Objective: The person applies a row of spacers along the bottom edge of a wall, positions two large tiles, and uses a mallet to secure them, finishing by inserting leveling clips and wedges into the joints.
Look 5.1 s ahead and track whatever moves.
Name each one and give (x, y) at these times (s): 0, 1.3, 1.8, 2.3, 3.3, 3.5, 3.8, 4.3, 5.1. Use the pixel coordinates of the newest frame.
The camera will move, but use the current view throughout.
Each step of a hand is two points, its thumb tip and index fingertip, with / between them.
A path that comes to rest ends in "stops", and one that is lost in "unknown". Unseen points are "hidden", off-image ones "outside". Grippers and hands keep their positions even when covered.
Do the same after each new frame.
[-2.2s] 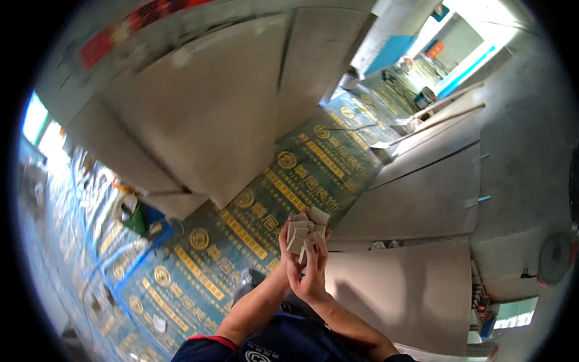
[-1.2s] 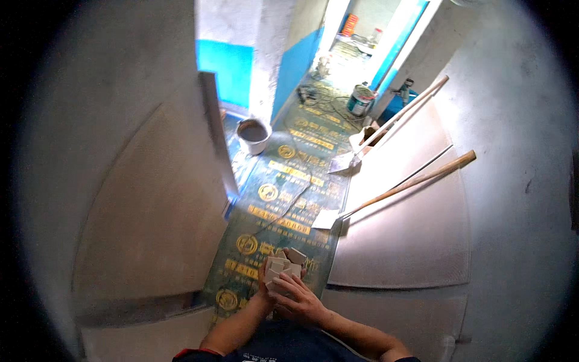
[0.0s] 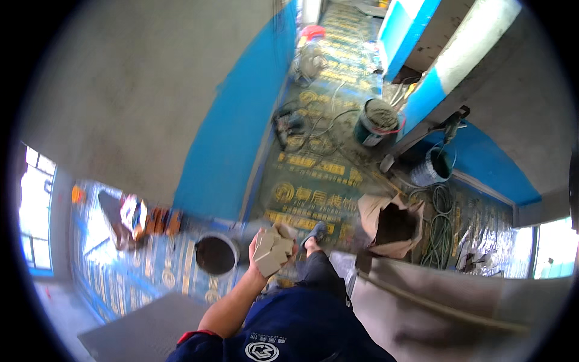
bunch of small tile offcuts: (272, 251) (359, 34) (391, 36) (422, 42) (461, 72) (466, 77) (477, 80) (487, 93) (507, 123)
left hand: (261, 229)/(278, 227) (356, 31)/(364, 32) (391, 34)/(397, 38) (425, 44)/(427, 48) (462, 76)/(465, 78) (467, 81)/(469, 84) (478, 82)/(480, 85) (489, 96)/(490, 101) (508, 131)/(507, 133)
right hand: (364, 338)/(366, 338) (389, 117)/(387, 122) (398, 102)/(398, 105) (388, 91)/(387, 92) (411, 96)/(410, 95) (442, 101)/(440, 102) (461, 108)/(460, 109) (462, 123)/(460, 123) (484, 126)/(481, 127)

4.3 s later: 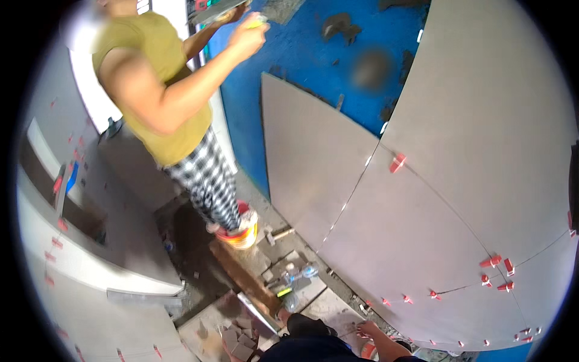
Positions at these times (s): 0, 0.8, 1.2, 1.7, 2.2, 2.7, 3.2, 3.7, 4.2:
bunch of small tile offcuts: (240, 341) (253, 237) (238, 225) (244, 236) (266, 239) (282, 239) (288, 246) stops
left hand: (225, 326)/(241, 319) (253, 222)/(270, 225) (243, 215)/(252, 223) (252, 227)/(254, 237) (271, 231)/(273, 240) (283, 232)/(286, 238) (286, 240)/(288, 239) (283, 243)/(287, 238) (283, 232)/(284, 228)
right hand: (357, 325)/(355, 325) (330, 295)/(330, 297) (250, 290)/(256, 296) (238, 283)/(239, 287) (264, 280)/(265, 282) (262, 263)/(264, 261) (266, 278)/(270, 276) (270, 275)/(273, 272) (275, 280)/(278, 277)

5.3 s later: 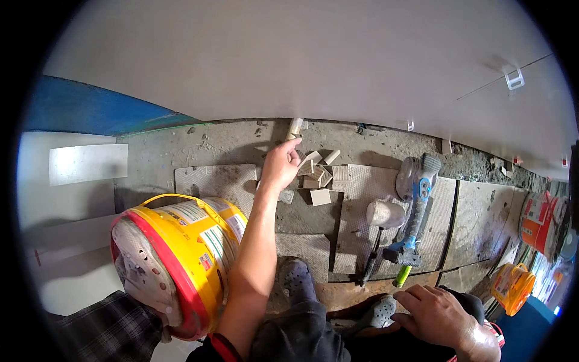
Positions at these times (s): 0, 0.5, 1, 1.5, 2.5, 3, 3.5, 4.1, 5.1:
small tile shim piece: hidden (297, 159) (271, 128) stops
flat metal pry bar: (501, 257) (501, 257) (501, 257) (501, 257) (501, 257) (501, 257) (451, 270) (469, 279) (338, 166)
left hand: (298, 161)/(297, 143) (297, 161)/(289, 154) (274, 129)/(269, 129) (276, 128)/(267, 127) (322, 201)/(321, 196) (306, 211)/(303, 208) (295, 230)/(294, 226) (288, 177)/(292, 156) (308, 151)/(308, 149)
right hand: (394, 321)/(397, 297) (405, 318)/(408, 297) (409, 314)/(410, 293) (403, 311)/(406, 291) (423, 258)/(423, 261) (396, 267)/(394, 263) (476, 271)/(478, 270) (483, 260)/(481, 262) (339, 206)/(345, 206)

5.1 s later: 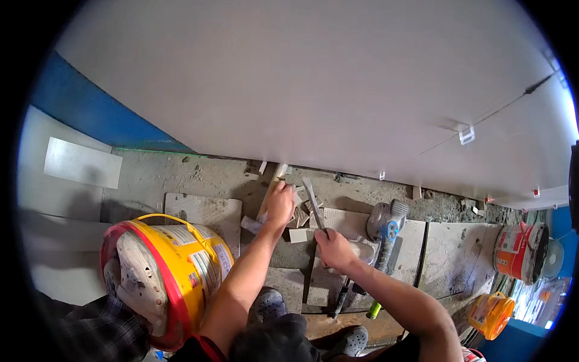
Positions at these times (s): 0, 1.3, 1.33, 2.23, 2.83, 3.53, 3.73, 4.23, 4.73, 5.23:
wooden-handled hammer: (269, 197) (271, 192) (270, 192) (259, 234) stops
flat metal pry bar: (315, 208) (298, 196) stops
left hand: (290, 193)/(291, 191) (268, 212)/(262, 187) (268, 212)/(263, 187) (265, 186)/(254, 178) (260, 170)/(255, 173) (261, 171)/(252, 168) (265, 173)/(256, 171) (261, 170)/(256, 174) (259, 170)/(253, 172) (260, 170)/(253, 171)
right hand: (315, 244)/(320, 244) (294, 211)/(298, 223) stops

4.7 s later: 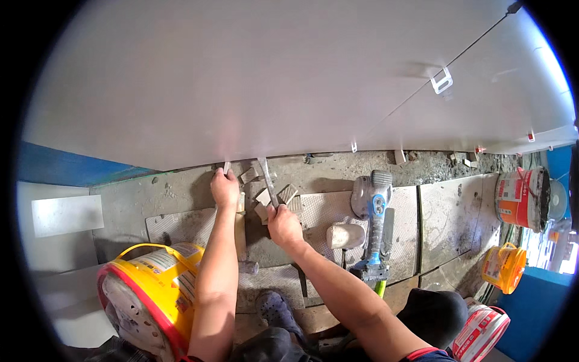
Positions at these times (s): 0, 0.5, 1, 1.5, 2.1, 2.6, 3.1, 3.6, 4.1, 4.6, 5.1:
left hand: (230, 169)/(224, 172) (230, 168)/(224, 170) (231, 168)/(226, 173) (233, 168)/(227, 172) (238, 167)/(232, 171) (231, 168)/(224, 170) (239, 179)/(224, 170) unknown
right hand: (270, 206)/(279, 216) (270, 206)/(279, 214) (272, 206)/(279, 214) (273, 204)/(282, 212) (277, 203)/(284, 212) (271, 203)/(278, 212) (273, 207)/(280, 214) (265, 182)/(272, 183) (269, 184)/(275, 183) (275, 206)/(285, 204) (276, 202)/(286, 212)

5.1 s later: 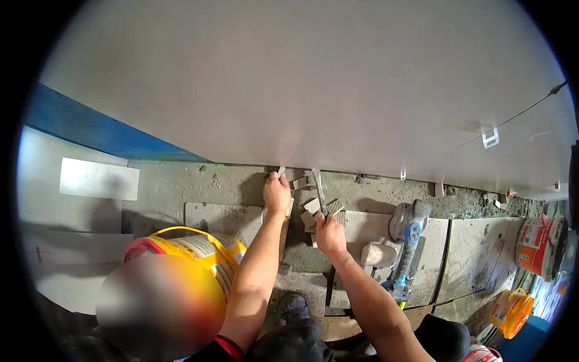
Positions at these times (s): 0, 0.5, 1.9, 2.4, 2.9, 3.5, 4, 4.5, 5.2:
right hand: (319, 214)/(325, 225) (319, 215)/(325, 226) (317, 213)/(319, 224) (318, 215)/(322, 225) (319, 217)/(326, 226) (317, 216)/(322, 225) (317, 216)/(322, 225) (316, 216)/(319, 226) (340, 200)/(341, 208)

